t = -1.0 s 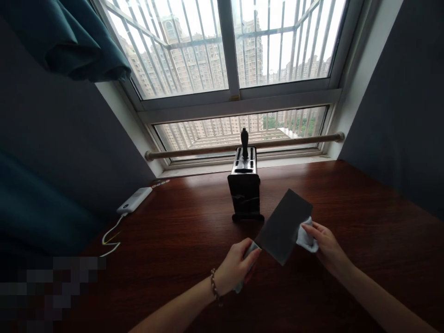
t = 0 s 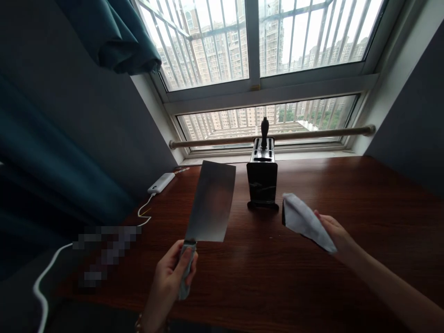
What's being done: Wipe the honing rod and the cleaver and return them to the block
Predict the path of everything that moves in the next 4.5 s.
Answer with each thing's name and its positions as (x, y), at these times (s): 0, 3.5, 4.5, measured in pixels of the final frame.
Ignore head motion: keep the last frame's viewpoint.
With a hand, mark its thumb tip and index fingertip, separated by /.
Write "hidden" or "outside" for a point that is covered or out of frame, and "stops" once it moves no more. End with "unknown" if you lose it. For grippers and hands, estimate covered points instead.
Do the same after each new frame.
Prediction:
steel cleaver with grey handle: (208, 211) (230, 149) (195, 107)
light grey cloth with dark trim: (305, 221) (347, 245) (347, 245)
left hand: (193, 248)/(194, 256) (195, 169)/(197, 162) (187, 120)/(116, 82)
right hand: (315, 210)/(309, 221) (321, 207)/(307, 198) (193, 118)/(186, 106)

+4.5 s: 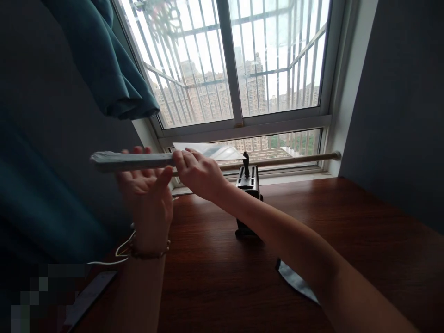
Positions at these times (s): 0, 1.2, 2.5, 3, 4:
steel cleaver with grey handle: (182, 155) (215, 151) (228, 145) (232, 145) (238, 153)
left hand: (173, 169)/(126, 147) (212, 152)/(206, 148) (221, 131)/(217, 127) (231, 126)/(230, 122) (244, 150)/(243, 148)
right hand: (180, 163)/(176, 153) (206, 190)/(215, 168) (211, 177)/(222, 159) (186, 262)/(193, 224) (194, 275)/(197, 235)

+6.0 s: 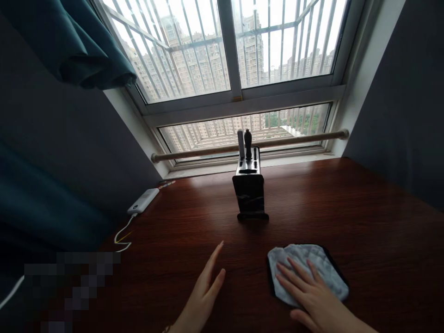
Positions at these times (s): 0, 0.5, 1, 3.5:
steel cleaver with grey handle: (241, 146) (241, 146) (241, 146) (323, 137)
light grey cloth with dark trim: (307, 273) (337, 278) (375, 285) (375, 285)
black knife block: (250, 187) (250, 187) (250, 187) (330, 183)
left hand: (222, 270)/(222, 246) outside/(227, 321) (215, 304)/(208, 269) unknown

